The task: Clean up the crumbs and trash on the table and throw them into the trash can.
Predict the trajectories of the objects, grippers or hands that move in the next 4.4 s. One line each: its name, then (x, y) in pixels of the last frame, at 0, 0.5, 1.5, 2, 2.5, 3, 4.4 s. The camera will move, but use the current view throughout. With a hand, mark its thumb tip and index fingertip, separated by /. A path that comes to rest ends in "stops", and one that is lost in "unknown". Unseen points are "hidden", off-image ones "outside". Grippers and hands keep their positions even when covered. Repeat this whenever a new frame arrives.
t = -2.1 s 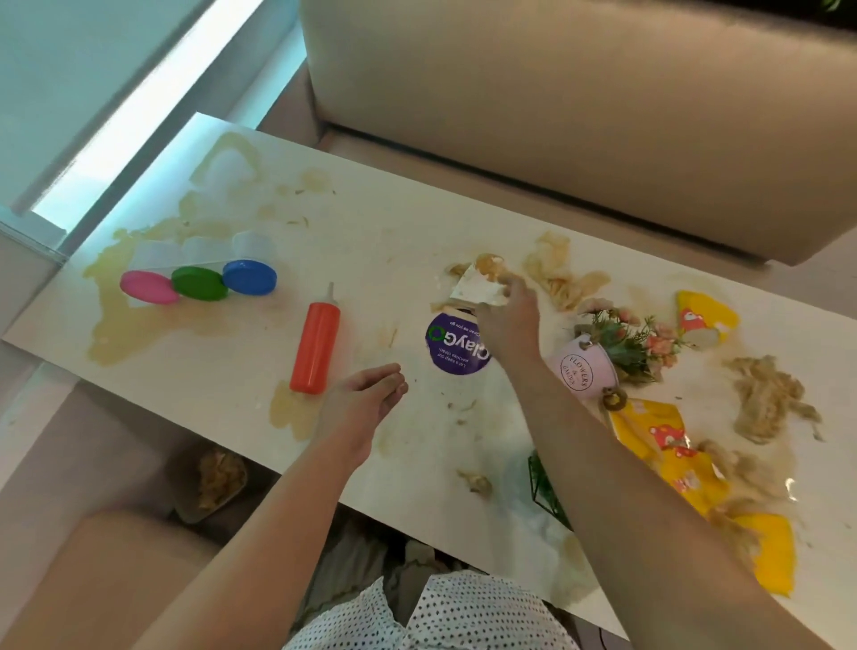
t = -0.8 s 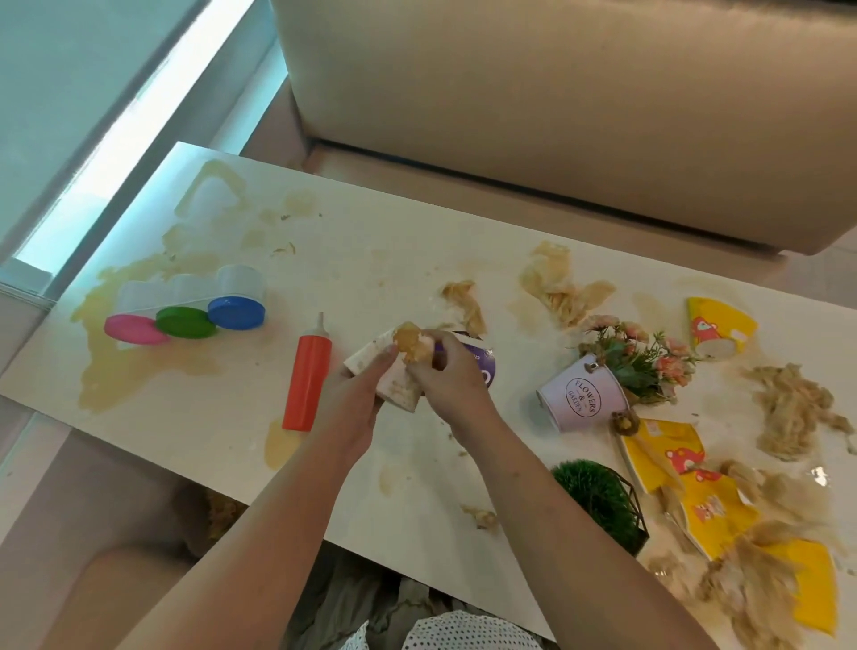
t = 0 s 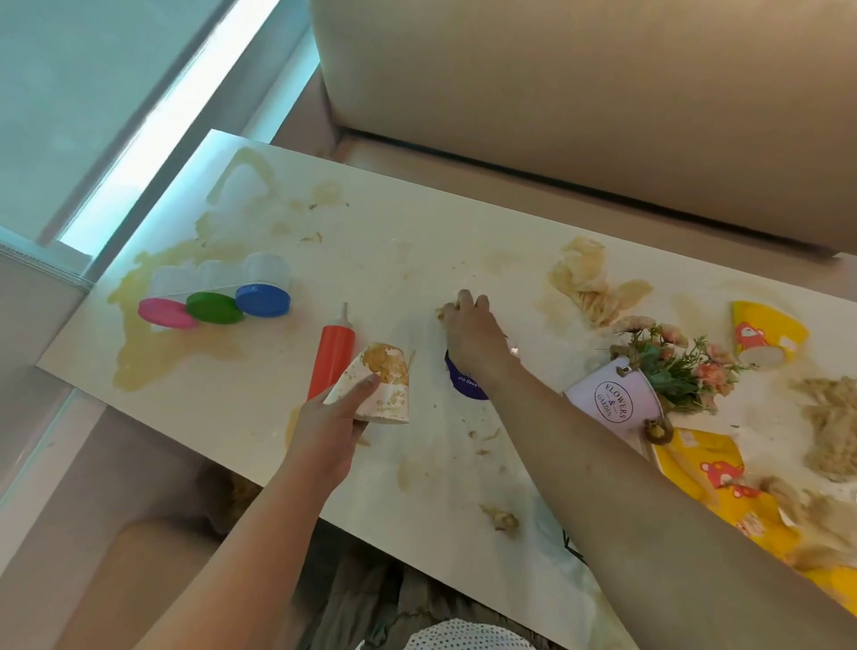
flattened white paper cup: (376, 383) (405, 376) (362, 391) (208, 463) (70, 529) (110, 524) (234, 493)
crumpled brown napkin: (593, 284) (593, 284) (452, 308) (231, 401) (32, 473) (97, 497) (252, 484)
small brown napkin piece: (445, 314) (527, 271) hidden hidden hidden hidden hidden
left hand: (377, 381)/(370, 374) (410, 376)/(401, 369) (360, 391)/(356, 384) (185, 474)/(192, 468) (31, 541)/(34, 543) (69, 533)/(69, 533) (66, 497)/(67, 491)
right hand: (472, 334)/(456, 317) (541, 275)/(530, 259) (467, 299)/(448, 288) (258, 381)/(243, 371) (56, 457)/(47, 447) (104, 486)/(82, 482) (105, 483)/(101, 466)

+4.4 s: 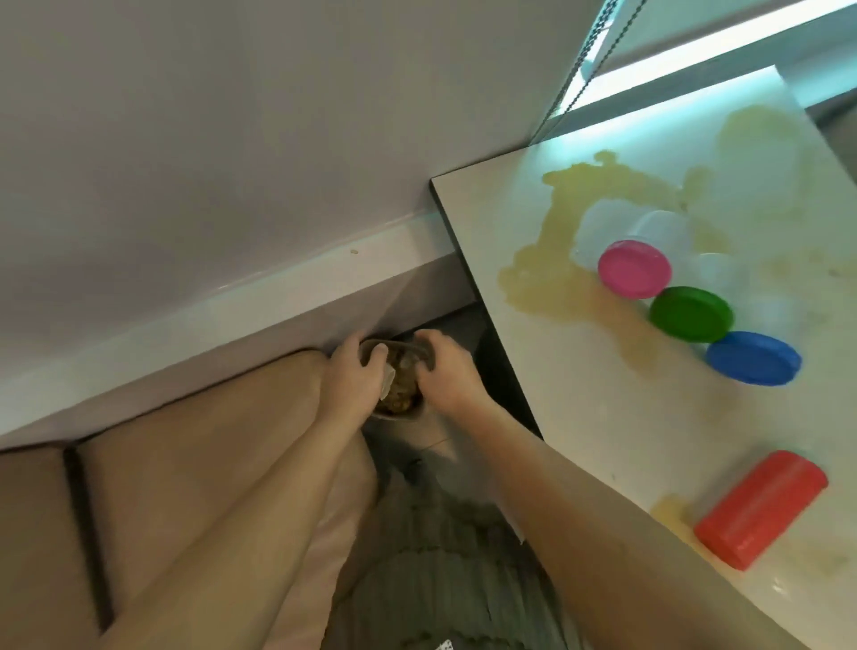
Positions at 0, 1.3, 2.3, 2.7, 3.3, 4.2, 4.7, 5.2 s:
left hand: (380, 342)/(370, 326) outside outside outside outside outside outside outside
right hand: (418, 362)/(417, 334) outside outside outside outside outside outside outside

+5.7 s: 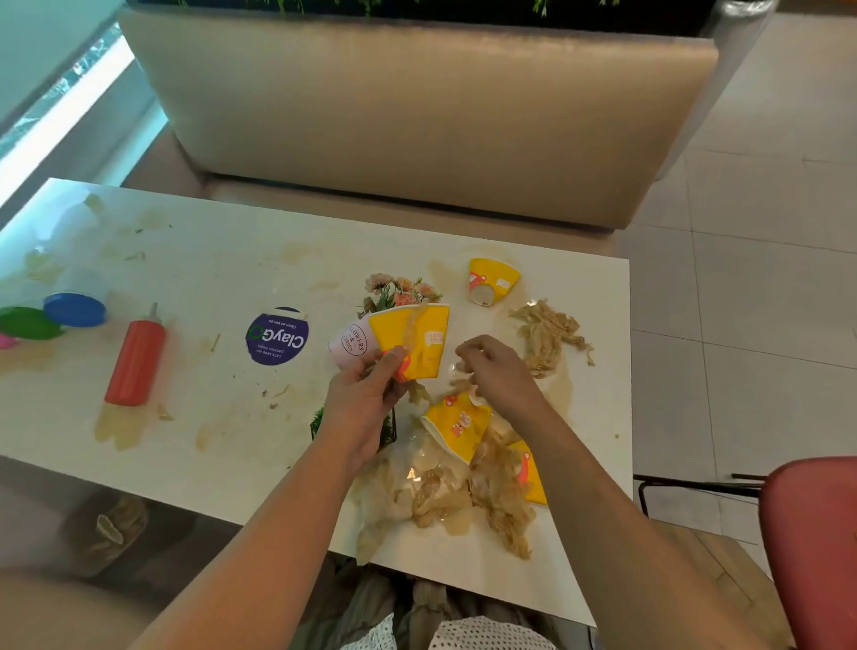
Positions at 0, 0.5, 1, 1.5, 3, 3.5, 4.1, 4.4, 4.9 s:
torn brown napkin strip: (416, 391) (412, 403) (381, 412) (390, 449) (386, 422) (199, 361) outside outside hidden
flattened yellow paper cup: (411, 339) (406, 345) (374, 353) (386, 388) (361, 347) (153, 288) outside outside outside
crushed yellow paper cup: (458, 425) (454, 426) (408, 483) (389, 556) (447, 396) (308, 332) (19, 327) outside outside
left hand: (399, 352)/(403, 352) (390, 359)/(394, 354) (358, 369)/(363, 364) (368, 400)/(370, 395) (340, 368)/(353, 360) (136, 314)/(159, 307) outside outside outside
right hand: (461, 349)/(455, 354) (466, 423)/(460, 388) (424, 464)/(431, 461) (391, 529)/(386, 508) (473, 391)/(485, 394) (337, 327)/(349, 328) (59, 322)/(69, 322) outside outside

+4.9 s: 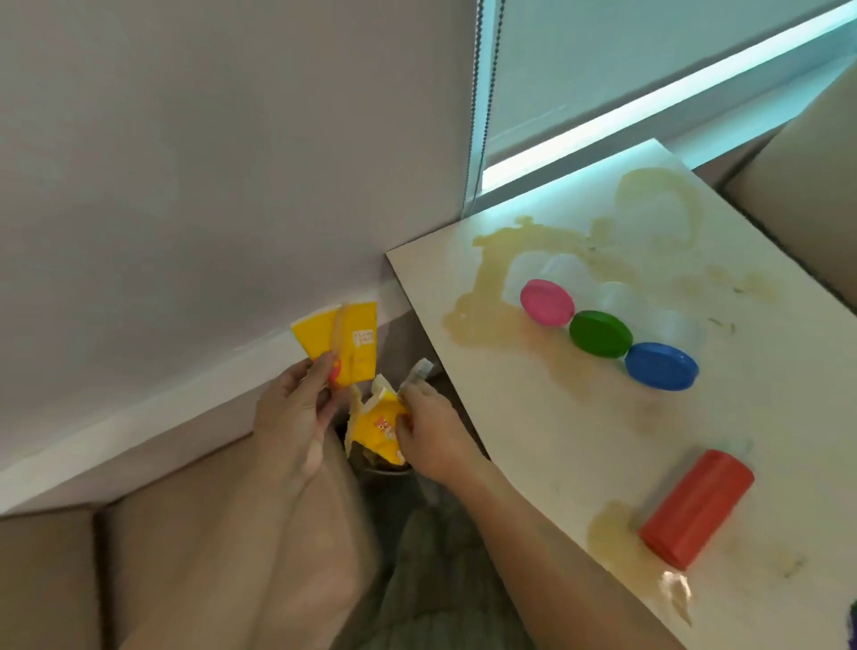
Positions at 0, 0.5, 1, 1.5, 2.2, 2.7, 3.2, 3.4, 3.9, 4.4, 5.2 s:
flattened yellow paper cup: (340, 340) (354, 387) (368, 415) (374, 431) (371, 453) stops
crushed yellow paper cup: (379, 423) (377, 450) (385, 443) (387, 448) (393, 460) stops
left hand: (327, 357)/(331, 357) (351, 399)/(351, 402) (366, 421)/(362, 420) (379, 436)/(363, 428) (343, 411)/(325, 380) (518, 531)/(482, 455) outside outside outside outside outside
right hand: (399, 415)/(396, 408) (383, 440)/(380, 431) (382, 434)/(391, 430) (383, 445)/(387, 421) (374, 419)/(383, 378) (581, 537)/(612, 464) outside outside outside outside outside

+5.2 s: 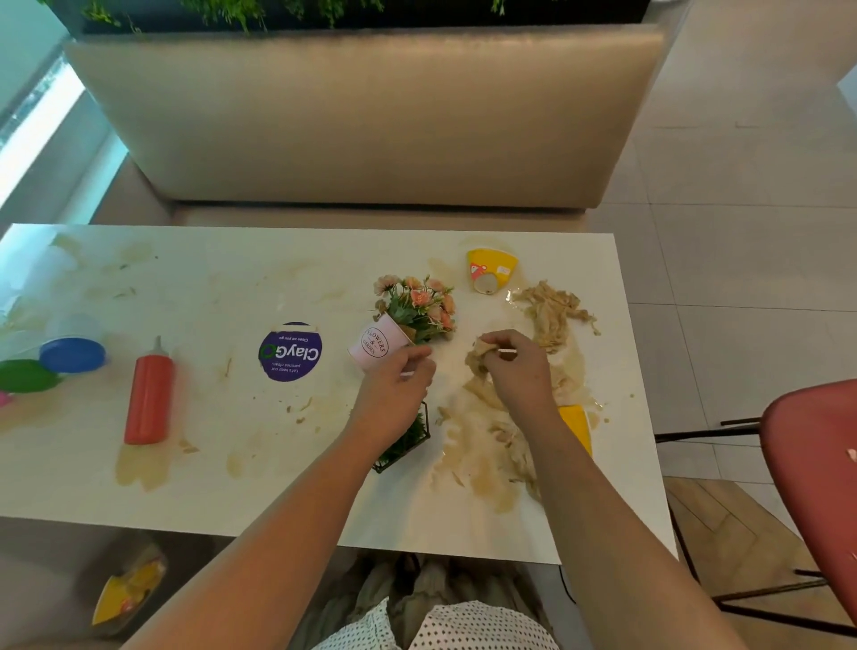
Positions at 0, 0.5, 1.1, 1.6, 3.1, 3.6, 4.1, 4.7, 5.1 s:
wad of soggy brown napkins: (479, 359) (443, 361) (447, 371) (464, 398) (462, 407) (459, 415) (465, 387) (467, 369) (473, 365)
shredded brown napkin clump: (552, 312) (552, 312) (552, 312) (552, 312) (552, 312) (552, 312) (552, 312) (537, 312) (525, 343)
left hand: (429, 357)/(431, 346) (447, 364)/(444, 351) (451, 373)/(451, 361) (471, 401)/(474, 388) (473, 393)/(476, 397) (468, 403)/(470, 409) (484, 368)/(469, 386) (475, 353)/(472, 360) (483, 348)/(481, 357)
right hand: (486, 354)/(480, 342) (507, 376)/(493, 349) (500, 410)/(483, 402) (519, 418)/(506, 413) (537, 434)/(517, 409) (512, 485)/(493, 456) (541, 354)/(543, 333) (534, 350)/(523, 298) (547, 353)/(527, 344)

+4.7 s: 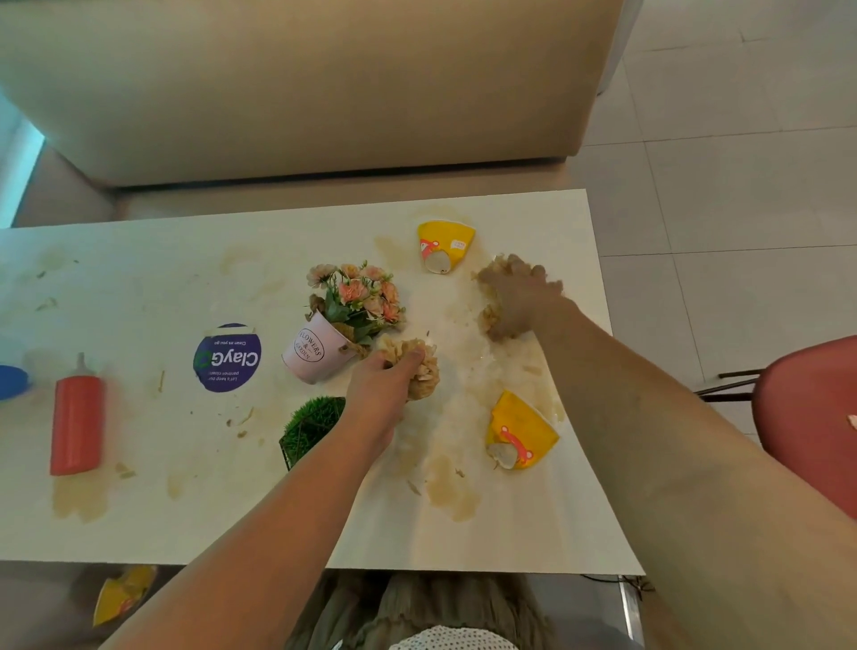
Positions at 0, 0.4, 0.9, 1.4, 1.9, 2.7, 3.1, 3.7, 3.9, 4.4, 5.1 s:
wad of soggy brown napkins: (415, 366) (421, 362) (403, 350) (221, 368) outside outside (23, 622) (92, 590) (104, 587) stops
shredded brown napkin clump: (501, 288) (488, 325) (516, 286) (301, 296) outside outside (39, 580) (117, 562) stops
left hand: (419, 351)/(418, 357) (426, 345)/(426, 354) (405, 337)/(408, 341) (193, 362)/(208, 356) outside outside outside (60, 596)/(61, 600) (49, 614)/(45, 617) outside outside
right hand: (496, 335)/(482, 275) (508, 339)/(487, 328) (512, 301)/(507, 283) (282, 313)/(279, 290) outside outside (6, 605)/(3, 592) (87, 573)/(91, 559) (75, 582)/(69, 570) outside outside

